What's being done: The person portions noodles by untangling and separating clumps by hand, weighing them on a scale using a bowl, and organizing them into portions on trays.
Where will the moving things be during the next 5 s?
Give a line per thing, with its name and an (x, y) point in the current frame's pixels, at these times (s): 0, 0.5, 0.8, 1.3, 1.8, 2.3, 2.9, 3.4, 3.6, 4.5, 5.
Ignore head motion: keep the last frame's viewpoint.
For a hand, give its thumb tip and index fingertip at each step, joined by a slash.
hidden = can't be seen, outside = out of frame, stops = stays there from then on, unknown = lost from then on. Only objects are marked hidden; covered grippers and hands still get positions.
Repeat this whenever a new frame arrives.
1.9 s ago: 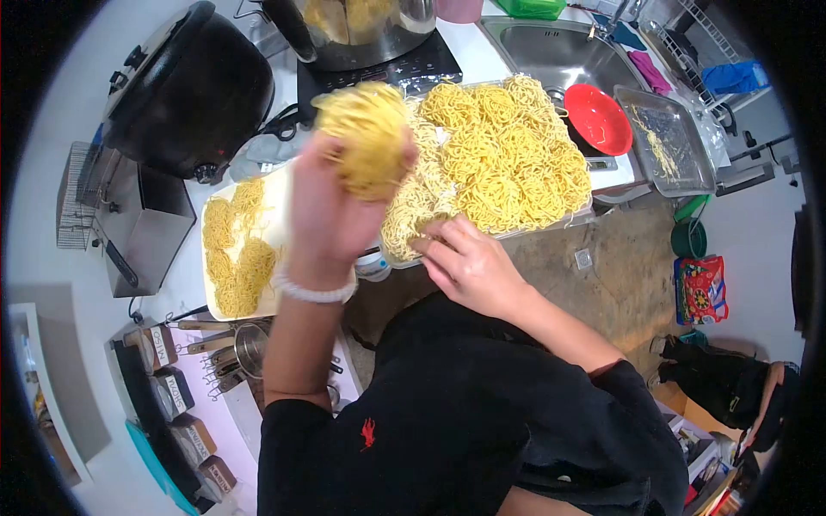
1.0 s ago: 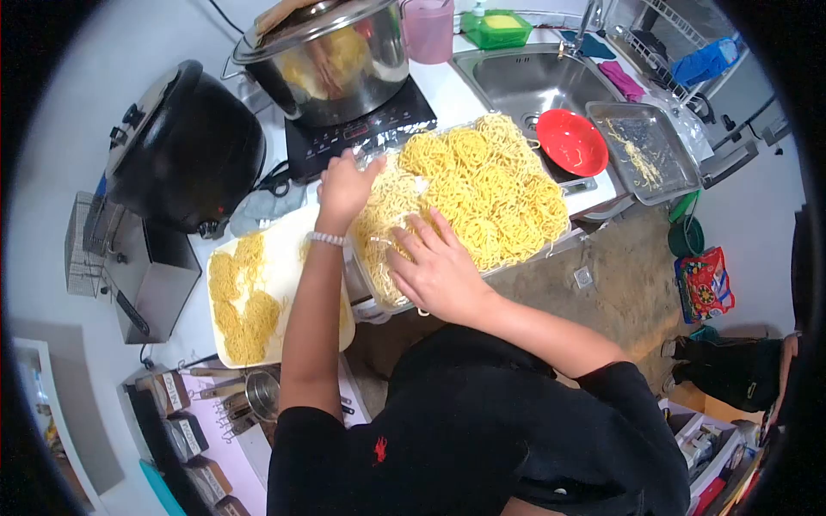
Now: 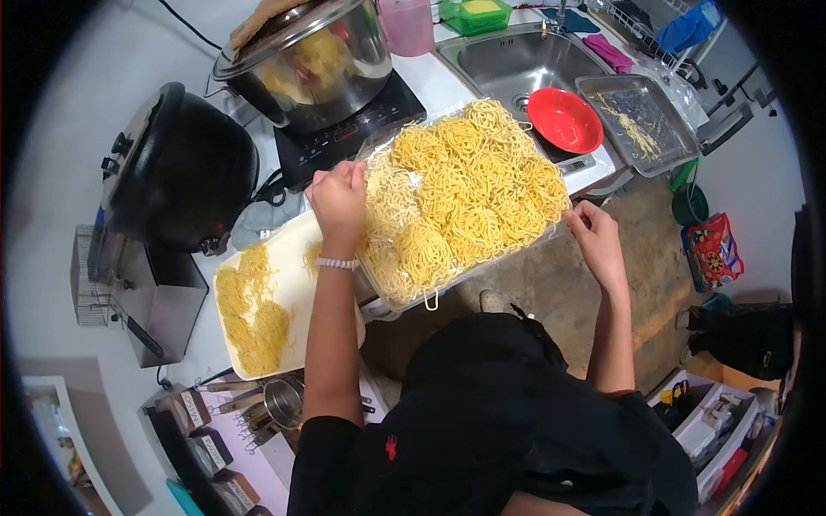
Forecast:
yellow noodle nest: (271, 322) (271, 322) (271, 322) (272, 317) (274, 314) (162, 293) (54, 196) (387, 185) (407, 200) (399, 212) (399, 212)
yellow noodle nest: (259, 356) (259, 356) (259, 356) (259, 356) (259, 356) (259, 356) (259, 356) (259, 356) (259, 356) (283, 318) (287, 317)
left hand: (362, 165)/(356, 168) (354, 179)/(344, 172) (420, 233)/(414, 208) (266, 302)/(249, 288) (274, 322)/(268, 299) (161, 294)/(142, 282) unknown
right hand: (568, 211)/(577, 225) (569, 212)/(575, 223) (564, 147)/(562, 134) (507, 126)/(507, 104) (527, 110)/(518, 95) (461, 211)/(453, 178) (419, 284)/(398, 267) (427, 271)/(415, 253) (422, 244)/(414, 224) (371, 238)/(366, 208) (397, 225)/(386, 195)

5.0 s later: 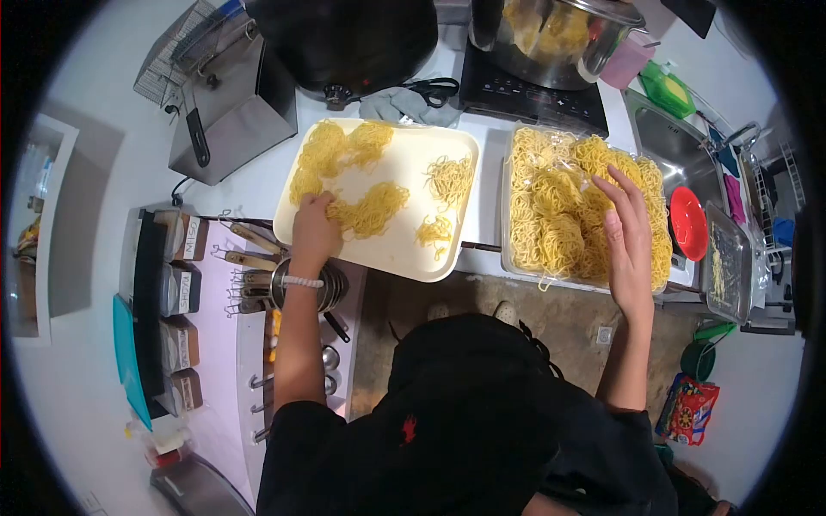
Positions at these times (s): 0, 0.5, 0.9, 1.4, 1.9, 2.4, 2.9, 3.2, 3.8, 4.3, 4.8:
yellow noodle nest: (307, 188) (339, 181) (325, 180) (334, 46) (564, 144) (556, 150) stops
left hand: (328, 220)/(330, 196) (340, 185)/(337, 166) (333, 178)/(330, 170) (338, 19)/(350, 14) (573, 156)/(574, 137) (528, 118)/(520, 117) (605, 177)/(578, 127) (395, 268)/(371, 237) (325, 455)/(323, 449) (239, 473)/(245, 461) (202, 485)/(197, 484)
right hand: (610, 211)/(599, 180) (618, 215)/(606, 186) (645, 236)/(635, 211) (660, 243)/(652, 219) (699, 266)/(693, 245) (670, 237)/(666, 214) (675, 216)/(666, 167) (551, 232)/(528, 175) (367, 364)/(347, 347) (455, 397)/(442, 375) (379, 454)/(378, 436)

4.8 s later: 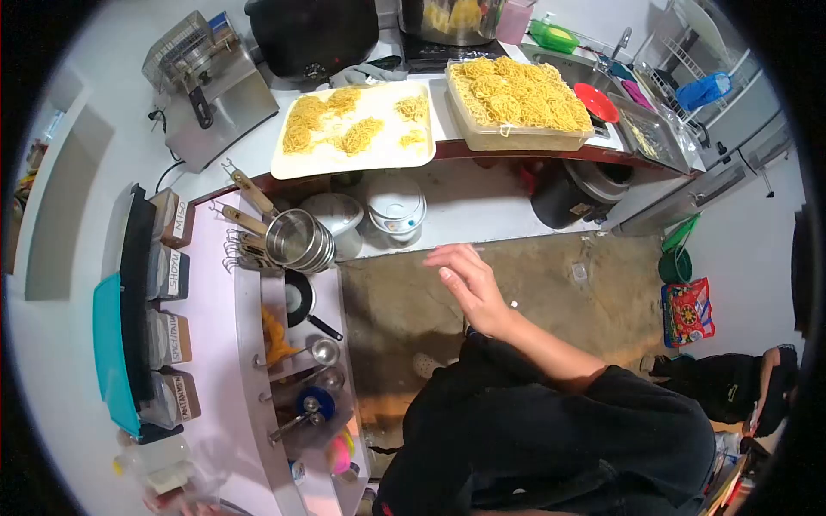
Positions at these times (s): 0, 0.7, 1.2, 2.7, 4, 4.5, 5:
clear plastic sheet: (181, 484) (240, 221) (198, 192) (303, 61) (284, 80) stops
left hand: (213, 491)/(207, 495) (218, 273)/(233, 272) (172, 149)/(152, 145) (322, 68)/(318, 66) (465, 77)/(455, 80) (472, 74)/(461, 75) (464, 70)/(458, 73)
right hand: (439, 277)/(429, 266) (575, 166)/(572, 151) (565, 84)/(561, 76) (485, 61)/(482, 52) (493, 88)/(485, 80) (491, 89)/(487, 82) (484, 94)/(480, 84)

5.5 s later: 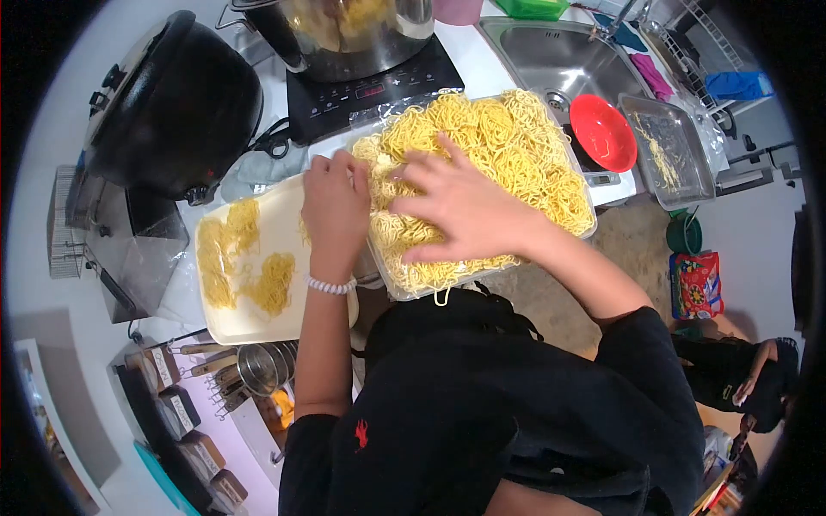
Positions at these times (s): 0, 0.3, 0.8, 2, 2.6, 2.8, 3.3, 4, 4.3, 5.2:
yellow noodle nest: (214, 258) (214, 258) (214, 258) (214, 258) (214, 258) (217, 278) (219, 282) (229, 239) (336, 203) (383, 187)
left hand: (363, 164)/(350, 163) (430, 141)/(391, 109) (470, 140)/(429, 104) (490, 268)/(490, 184) (224, 305)/(211, 308) (224, 311)/(219, 316) (227, 294)/(213, 288) (192, 266)/(219, 214) (286, 214)/(332, 171) (384, 196)/(375, 155)
right hand: (409, 242)/(399, 196) (520, 98)/(510, 89) (527, 112)/(514, 102) (532, 107)/(518, 94) (532, 105)/(518, 96) (532, 104)/(519, 94) (533, 106)/(521, 96) (442, 273)/(431, 253) (450, 262)/(444, 245) (447, 189)/(445, 177)

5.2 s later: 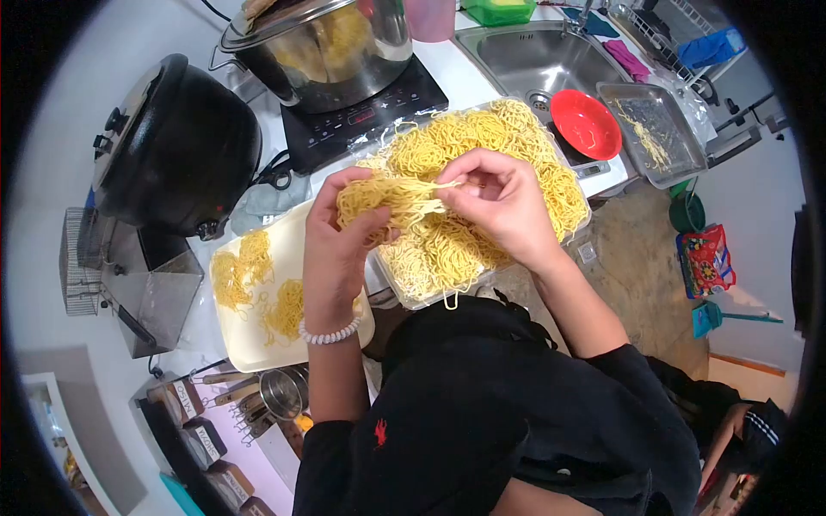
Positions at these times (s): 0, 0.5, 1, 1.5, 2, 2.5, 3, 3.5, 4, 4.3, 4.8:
yellow noodle nest: (385, 204) (373, 225) (357, 225) (357, 213) (531, 221) (735, 194) (706, 142) (715, 116) (714, 122) (726, 126) (726, 126)
left hand: (386, 209)/(373, 174) (386, 209)/(363, 200) (374, 211)/(355, 197) (367, 217)/(354, 210) (480, 243)/(470, 189) (698, 174)/(696, 153) (657, 108)/(652, 98) (665, 108)/(659, 103) (644, 80)/(639, 76) (687, 125)/(678, 102) (690, 113)/(684, 109)
right hand: (441, 196)/(438, 186) (408, 221)/(400, 204) (414, 206)/(408, 197) (397, 221)/(396, 195) (531, 224)/(528, 204) (708, 179)/(701, 170) (701, 137)/(697, 133) (709, 110)/(706, 108) (707, 117)/(705, 115) (704, 113)/(700, 111) (701, 118)/(688, 118)

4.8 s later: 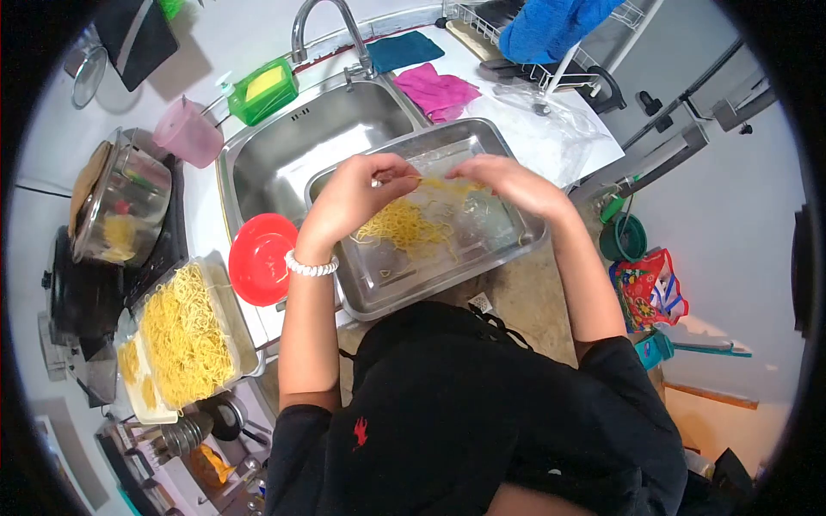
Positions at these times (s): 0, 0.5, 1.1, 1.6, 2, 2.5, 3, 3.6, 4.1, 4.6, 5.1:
small bunch of noodle strands: (458, 187) (439, 169) (500, 190) (667, 214) (583, 283) hidden hidden hidden hidden hidden hidden
left hand: (413, 186)/(412, 178) (426, 153)/(429, 156) (392, 146)/(384, 174) (411, 237)/(414, 203) (397, 205)/(400, 187) (376, 225)/(377, 197) (394, 231)/(385, 199) (502, 220)/(503, 209) (398, 201)/(394, 195) (352, 287)/(346, 261) (134, 413)/(139, 420)
right hand: (465, 176)/(454, 178) (432, 190)/(427, 175) (517, 151)/(513, 175) (728, 207)/(723, 225) (584, 271)/(576, 275) (488, 240)/(482, 238) (463, 235)/(461, 235) (518, 289)/(518, 293) (520, 288)/(518, 291) (469, 279)/(469, 273) (449, 321)/(451, 324)

